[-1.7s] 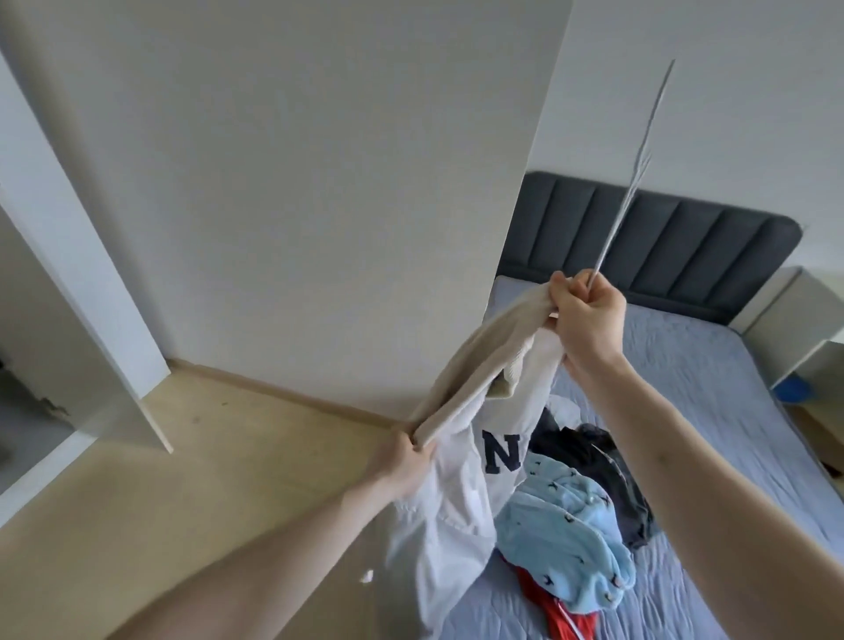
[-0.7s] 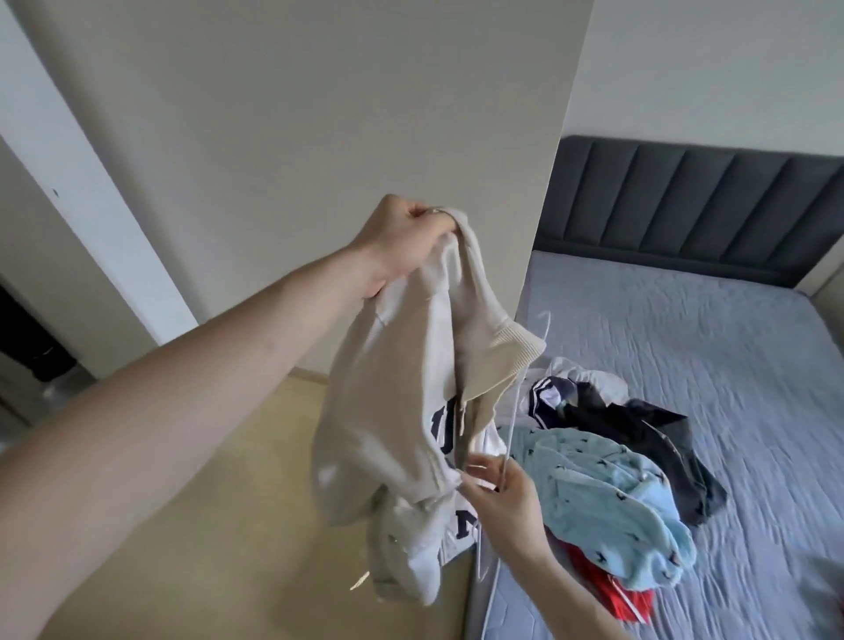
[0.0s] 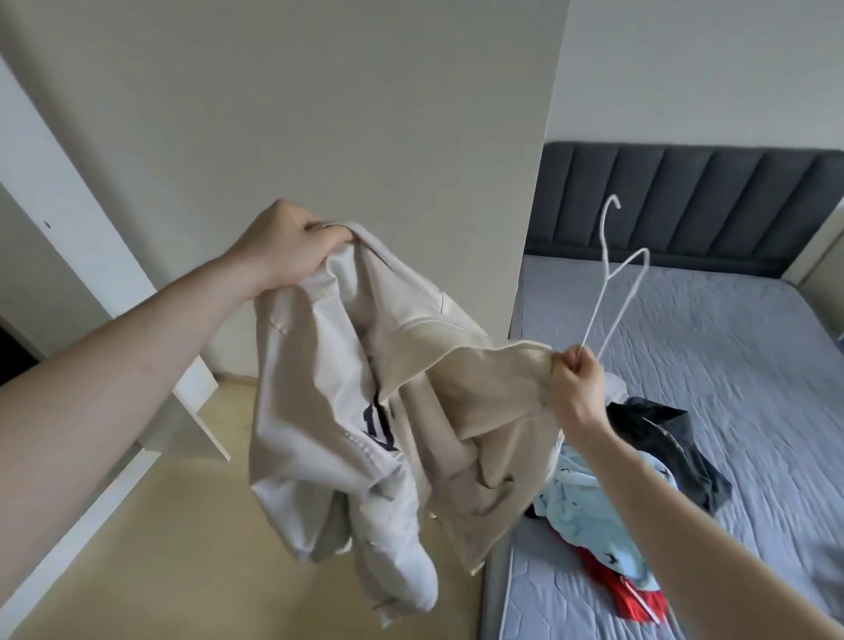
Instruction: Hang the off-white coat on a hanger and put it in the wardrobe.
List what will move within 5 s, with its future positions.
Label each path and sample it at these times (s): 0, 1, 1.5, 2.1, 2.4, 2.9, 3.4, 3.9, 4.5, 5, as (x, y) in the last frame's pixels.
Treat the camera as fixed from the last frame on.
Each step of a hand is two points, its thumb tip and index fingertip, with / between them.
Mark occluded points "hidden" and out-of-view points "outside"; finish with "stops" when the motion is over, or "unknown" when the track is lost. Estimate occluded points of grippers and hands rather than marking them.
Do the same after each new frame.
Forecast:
off-white lettered coat: (389, 409) (522, 471) (571, 492) (534, 450) (501, 417) (475, 422) (328, 443) (277, 418) (350, 403) (384, 372)
white wire hanger: (609, 303) (537, 218) (606, 222) (673, 228) (728, 218) (585, 255) (481, 316) (420, 351) (418, 305) (444, 271)
left hand: (348, 233)/(317, 257) (512, 424)/(504, 419) (569, 429)/(571, 430) (399, 364)/(392, 369) (408, 334)/(377, 312) (340, 280)/(347, 280) (327, 303)/(317, 295) (294, 261)/(267, 256) (384, 315)/(371, 304) (363, 219)/(384, 177)
right hand: (560, 368)/(566, 369) (522, 275)/(557, 274) (590, 287)/(628, 290) (652, 314)/(691, 318) (695, 304)/(718, 304) (594, 310)/(616, 334) (575, 316)/(551, 334) (503, 358)/(497, 387) (479, 332)/(471, 359) (497, 307)/(489, 342)

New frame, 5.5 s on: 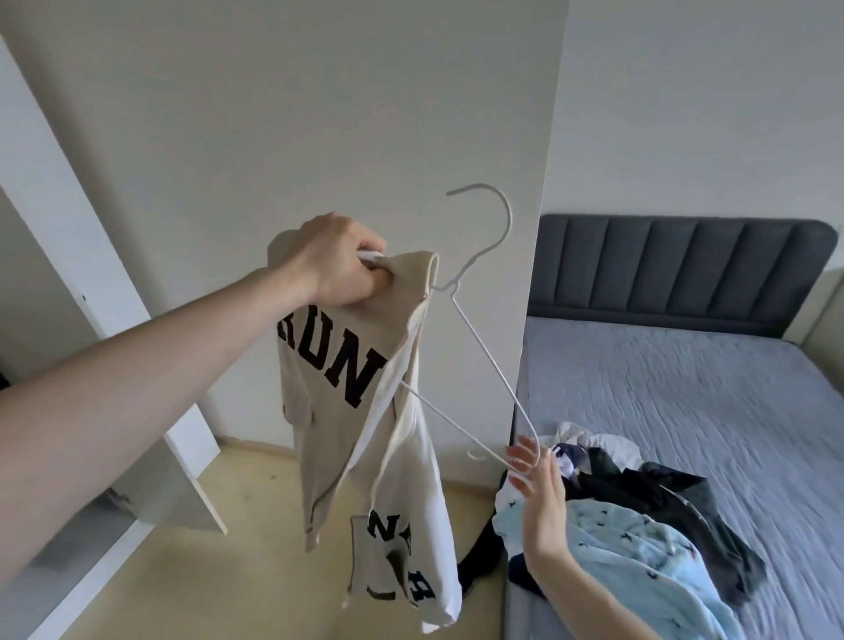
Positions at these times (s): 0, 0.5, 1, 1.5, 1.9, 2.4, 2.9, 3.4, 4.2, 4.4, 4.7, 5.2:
off-white lettered coat: (363, 416) (319, 416) (349, 454) (380, 448) (427, 435) (393, 427) (202, 481) outside outside outside outside outside
white wire hanger: (442, 330) (413, 294) (341, 308) (360, 272) (422, 254) (373, 274) (116, 312) outside outside outside outside outside
left hand: (381, 266)/(352, 267) (337, 240)/(312, 250) (263, 297)/(246, 312) (283, 290)/(273, 312) (342, 279)/(319, 303) (284, 305)/(265, 331) (103, 364)/(103, 385) outside outside outside outside outside
right hand: (534, 446)/(508, 438) (380, 474)/(388, 464) (531, 324)/(531, 338) (396, 391)/(398, 399) (389, 428)/(393, 428) (480, 327)/(508, 346) (278, 382)/(318, 395) outside/(44, 441) outside outside outside outside

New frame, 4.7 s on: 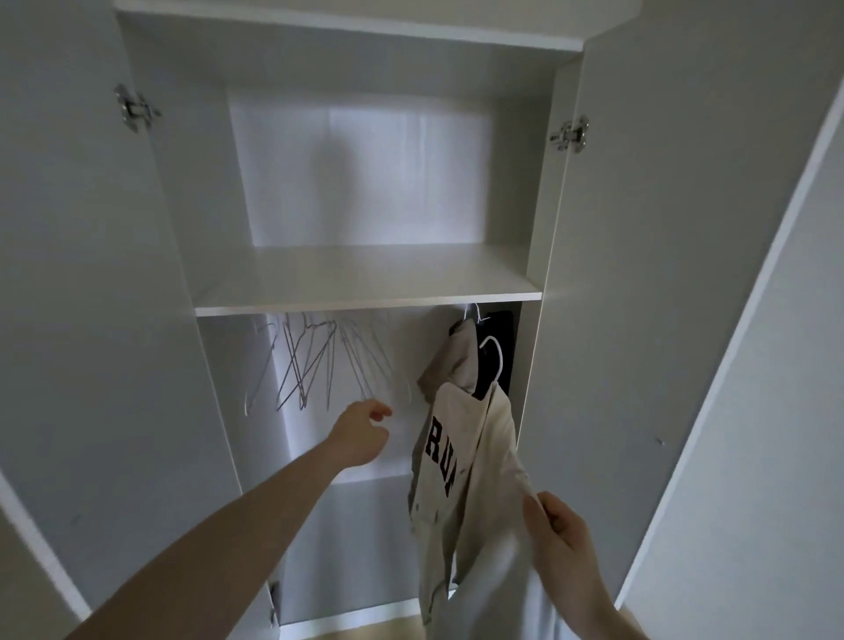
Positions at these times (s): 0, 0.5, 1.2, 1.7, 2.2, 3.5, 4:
off-white lettered coat: (475, 521) (446, 465) (437, 432) (428, 427) (406, 424) (395, 430) (410, 403)
white wire hanger: (494, 389) (437, 333) (433, 310) (419, 304) (402, 300) (395, 303) hidden
left hand: (379, 435)/(390, 414) (402, 396)/(400, 380) (402, 383)/(400, 370) (386, 375)/(389, 367) (378, 383)/(381, 371) (364, 373)/(372, 370) (368, 370)/(376, 366)
right hand: (526, 501)/(545, 536) (480, 450)/(484, 472) (459, 411)/(468, 428) (446, 395)/(453, 408) (423, 359)/(424, 369) (420, 367)/(418, 381) (434, 340)/(433, 354)

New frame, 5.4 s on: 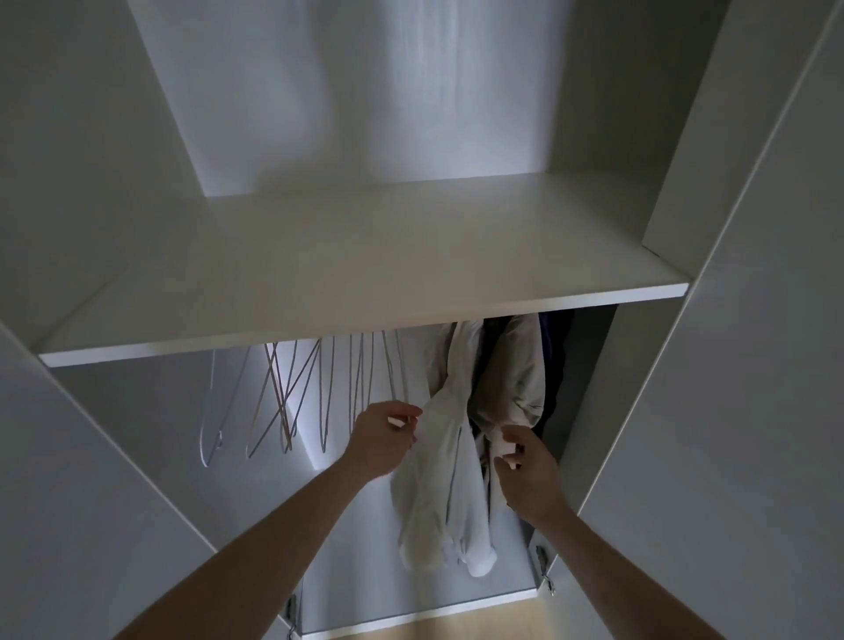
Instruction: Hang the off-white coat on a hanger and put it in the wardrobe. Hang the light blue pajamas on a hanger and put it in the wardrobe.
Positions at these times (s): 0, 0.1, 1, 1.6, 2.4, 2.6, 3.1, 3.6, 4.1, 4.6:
white wire hanger: (394, 383) (397, 389) outside hidden hidden hidden hidden hidden hidden hidden
left hand: (409, 422)/(418, 417) (412, 447)/(421, 441) outside unknown
right hand: (501, 455)/(499, 431) (505, 471)/(502, 450) outside unknown

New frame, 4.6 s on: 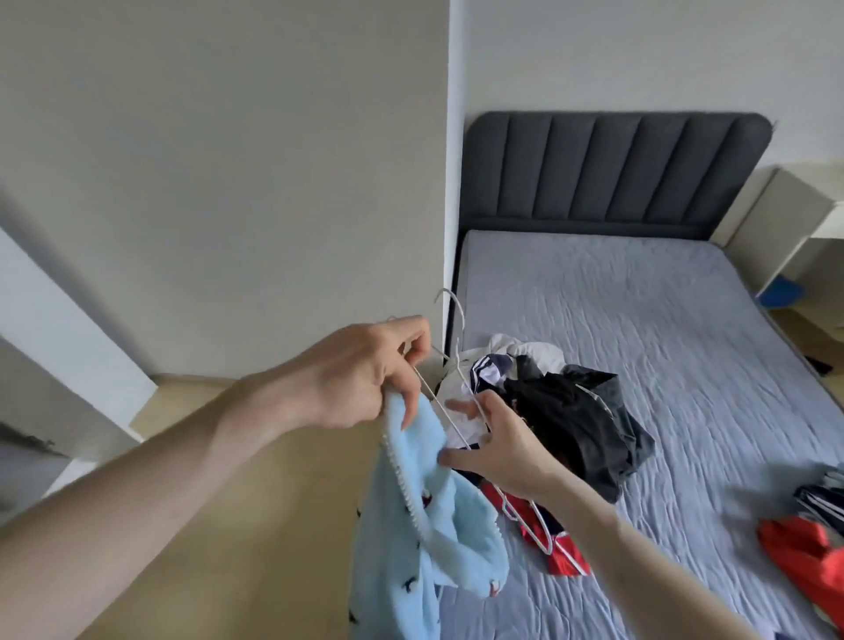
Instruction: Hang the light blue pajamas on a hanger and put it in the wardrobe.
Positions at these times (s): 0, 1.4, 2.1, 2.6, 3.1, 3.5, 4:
white wire hanger: (472, 416) (448, 309) (519, 366) (395, 390) (344, 369) (338, 369) (317, 343)
light blue patterned pajama top: (415, 521) (398, 415) (325, 449) (254, 438) (247, 417) (270, 401) (277, 391)
left hand: (370, 397)/(403, 420) (314, 399)/(324, 405) (269, 308)/(271, 330) (236, 290)/(240, 308) (209, 257)/(220, 276) (194, 223)/(211, 245) (230, 186)/(264, 219)
right hand: (437, 458)/(462, 421) (397, 322)/(420, 321) (466, 322)/(468, 354) (438, 356)/(421, 380) (382, 341)/(363, 363) (382, 339)/(366, 368) (347, 320)/(327, 341)

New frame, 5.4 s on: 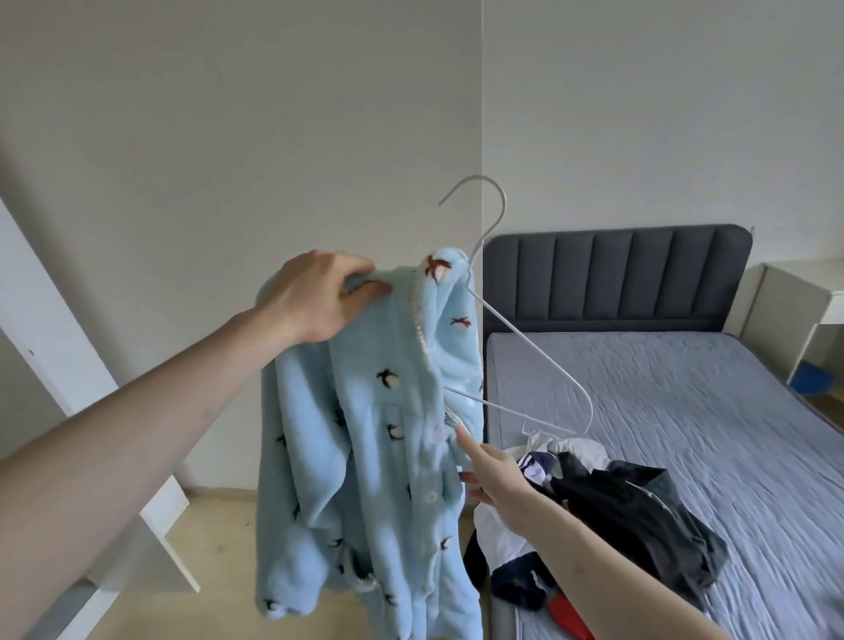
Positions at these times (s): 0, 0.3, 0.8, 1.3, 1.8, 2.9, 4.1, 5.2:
white wire hanger: (472, 330) (413, 330) (402, 349) (416, 302) (421, 336) (17, 436) hidden outside
light blue patterned pajama top: (376, 442) (366, 451) (391, 454) (419, 457) (418, 460) (119, 543) outside outside
left hand: (387, 279)/(340, 291) (330, 297)/(288, 309) (324, 339)/(296, 347) (339, 341)/(339, 360) (336, 362)/(317, 382) (65, 505)/(56, 516) outside outside
right hand: (453, 428)/(452, 452) (514, 410)/(505, 405) (547, 336)/(529, 318) (418, 462)/(404, 456) (505, 363)/(500, 354) (187, 471)/(212, 486) outside outside

